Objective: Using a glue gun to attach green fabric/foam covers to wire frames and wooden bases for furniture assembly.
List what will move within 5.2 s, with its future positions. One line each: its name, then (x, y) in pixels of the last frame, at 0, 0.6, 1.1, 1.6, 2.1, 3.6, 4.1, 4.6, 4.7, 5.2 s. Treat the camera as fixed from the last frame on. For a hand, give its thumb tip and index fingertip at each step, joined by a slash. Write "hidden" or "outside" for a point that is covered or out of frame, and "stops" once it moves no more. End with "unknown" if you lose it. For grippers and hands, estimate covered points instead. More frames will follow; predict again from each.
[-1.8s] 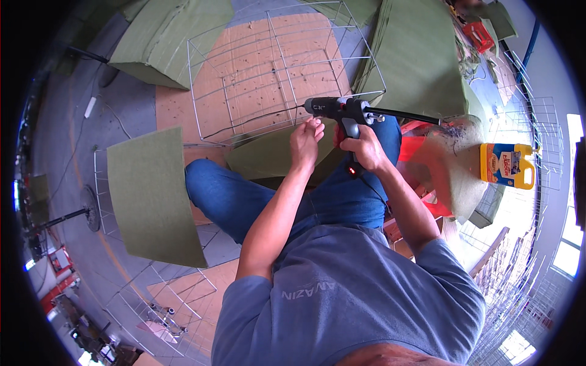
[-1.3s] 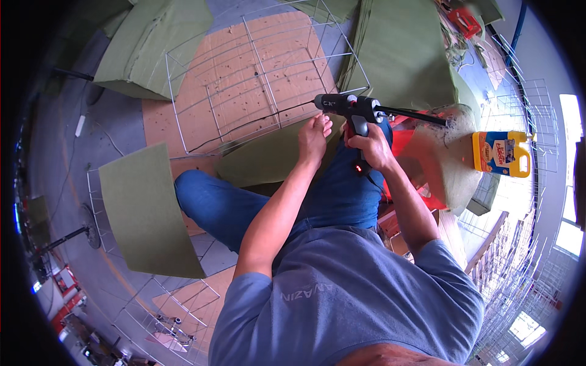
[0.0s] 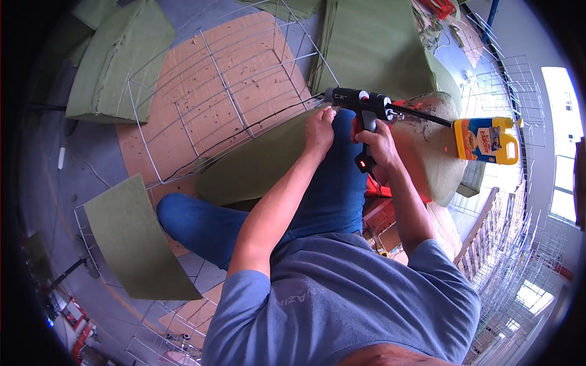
black hot glue gun: (362, 102) (373, 98) (400, 106) (450, 149) stops
green mesh fabric sheet: (256, 163) (256, 163) (257, 160) (277, 162) (263, 169) (244, 155) (248, 150) (244, 153) (246, 152) (255, 146)
left hand: (329, 108)/(333, 111) (340, 103)/(343, 108) (318, 149)/(313, 133) (263, 162)/(263, 164) (250, 172)/(252, 169) (159, 175)/(153, 172) (158, 180)/(154, 176) (166, 181)/(164, 177) (185, 178)/(182, 169) (216, 158)/(213, 137)
right hand: (358, 136)/(353, 126) (368, 130)/(364, 123) (395, 139)/(398, 134) (445, 165)/(444, 169) (341, 103)/(335, 93) (348, 86)/(347, 87) stops

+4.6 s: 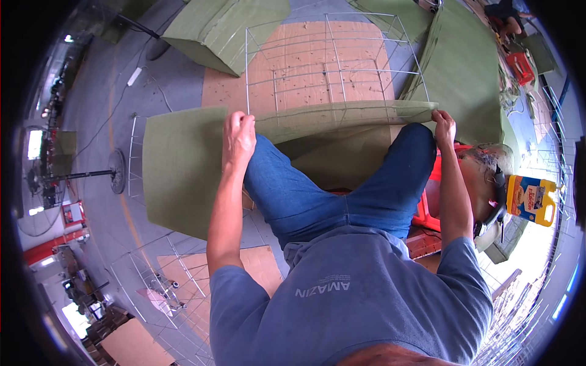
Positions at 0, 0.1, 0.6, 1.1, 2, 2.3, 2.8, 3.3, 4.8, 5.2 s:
green mesh fabric sheet: (337, 128) (339, 127) (344, 129) (366, 137) (347, 126) (333, 128) (349, 139) (341, 137) (325, 136) (327, 138)
left hand: (252, 123)/(251, 118) (272, 128)/(273, 119) (308, 123)/(313, 104) (383, 112)/(385, 102) (403, 112)/(399, 112) (393, 113)/(387, 104) (373, 120)/(375, 92) (316, 116)/(318, 108) (257, 121)/(257, 120) (256, 123)/(256, 120)
right hand: (434, 110)/(432, 113) (435, 110)/(433, 112) (433, 111)/(433, 113) (435, 112)/(437, 109) (414, 117)/(413, 113) (412, 115)/(412, 114) (382, 121)/(379, 114) (345, 123)/(339, 112) (277, 124)/(277, 120) (278, 124)/(280, 121)

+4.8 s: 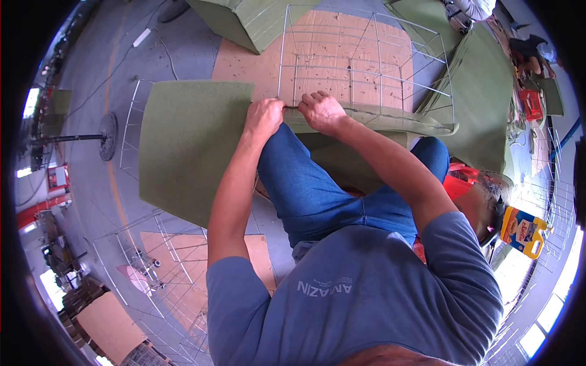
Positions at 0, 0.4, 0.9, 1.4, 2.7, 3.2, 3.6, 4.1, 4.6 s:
green mesh fabric sheet: (353, 137) (355, 140) (356, 139) (355, 146) (380, 149) (356, 141) (375, 145) (359, 138) (370, 94)
left hand: (284, 107)/(284, 106) (283, 110)/(283, 106) (291, 113)/(293, 99) (316, 113)/(316, 112) (401, 125)/(402, 119) (402, 126)/(399, 125) (347, 110)/(352, 89) (262, 112)/(257, 93) (278, 67)/(259, 68)
right hand: (305, 115)/(305, 110) (306, 116)/(308, 112) (360, 116)/(362, 112) (338, 120)/(338, 115) (436, 135)/(433, 129) (414, 132)/(411, 124) (446, 128)/(450, 114) (439, 129)/(438, 125) (450, 103)/(451, 108)

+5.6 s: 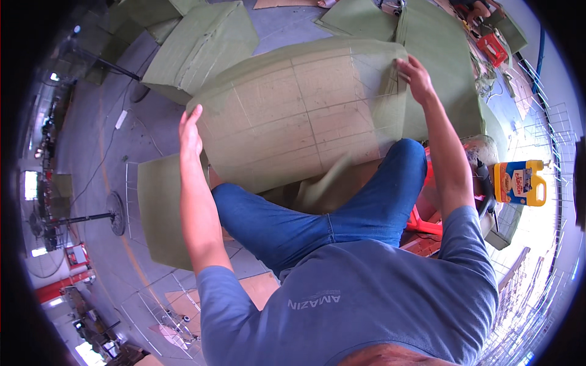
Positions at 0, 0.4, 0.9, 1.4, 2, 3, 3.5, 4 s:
green mesh fabric sheet: (300, 119) (301, 117) (299, 120) (307, 119) (335, 202) (307, 51) (296, 49) (302, 65)
metal wire box frame: (302, 110) (301, 108) (304, 111) (310, 109) (310, 109) (310, 109) (310, 109) (303, 96)
left hand: (202, 110)/(197, 109) (221, 137)/(218, 137) (225, 143)/(220, 140) (171, 158)/(168, 136) (157, 293)/(143, 264) (236, 95)/(242, 87) (245, 92)/(244, 86) (272, 112)/(257, 113)
right hand: (402, 61)/(401, 58) (397, 95)/(391, 101) (392, 99)/(389, 101) (451, 79)/(439, 64) (516, 224)/(511, 180) (378, 66)/(368, 56) (351, 73)/(352, 70) (333, 76)/(349, 83)

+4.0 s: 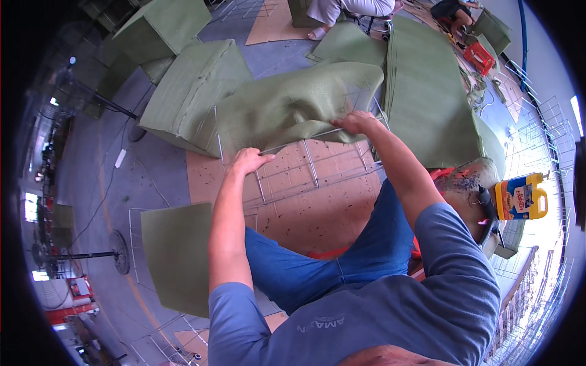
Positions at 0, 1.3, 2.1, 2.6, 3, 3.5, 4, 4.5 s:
black hot glue gun: (489, 210) (489, 212) (320, 214) (266, 214) (265, 212) (269, 211) (282, 211) (301, 207)
metal wire box frame: (302, 142) (308, 161) stops
left hand: (272, 161)/(257, 162) (329, 195)/(323, 196) (283, 222)/(287, 211) (253, 222)/(259, 217) (257, 221)/(258, 215) (263, 219)/(263, 213) (273, 218)/(274, 213) (290, 214)/(289, 208)
right hand: (331, 120)/(346, 124) (481, 230)/(491, 234) (327, 244)/(313, 222) (278, 240)/(269, 232) (278, 239)/(271, 231) (282, 238)/(277, 231) (294, 236)/(291, 229) (309, 234)/(307, 226)

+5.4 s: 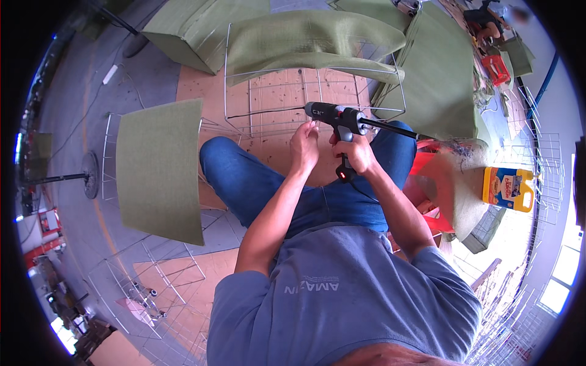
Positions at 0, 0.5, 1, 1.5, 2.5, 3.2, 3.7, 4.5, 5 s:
black hot glue gun: (341, 117) (351, 119) (367, 121) (385, 124) (410, 129) (425, 132) (428, 132) (452, 137) (475, 198)
left hand: (314, 129)/(313, 125) (322, 130)/(321, 123) (337, 130)/(336, 123) (357, 131)/(354, 123) (378, 131)/(379, 126) (393, 132)/(392, 125) (398, 132)/(398, 124) (395, 139)/(392, 127) (298, 72)/(297, 48)
right hand: (337, 151)/(334, 146) (347, 151)/(342, 140) (360, 152)/(356, 144) (376, 155)/(373, 148) (397, 155)/(395, 149) (410, 156)/(409, 150) (415, 155)/(412, 150) (442, 160)/(442, 160) (471, 208)/(466, 215)

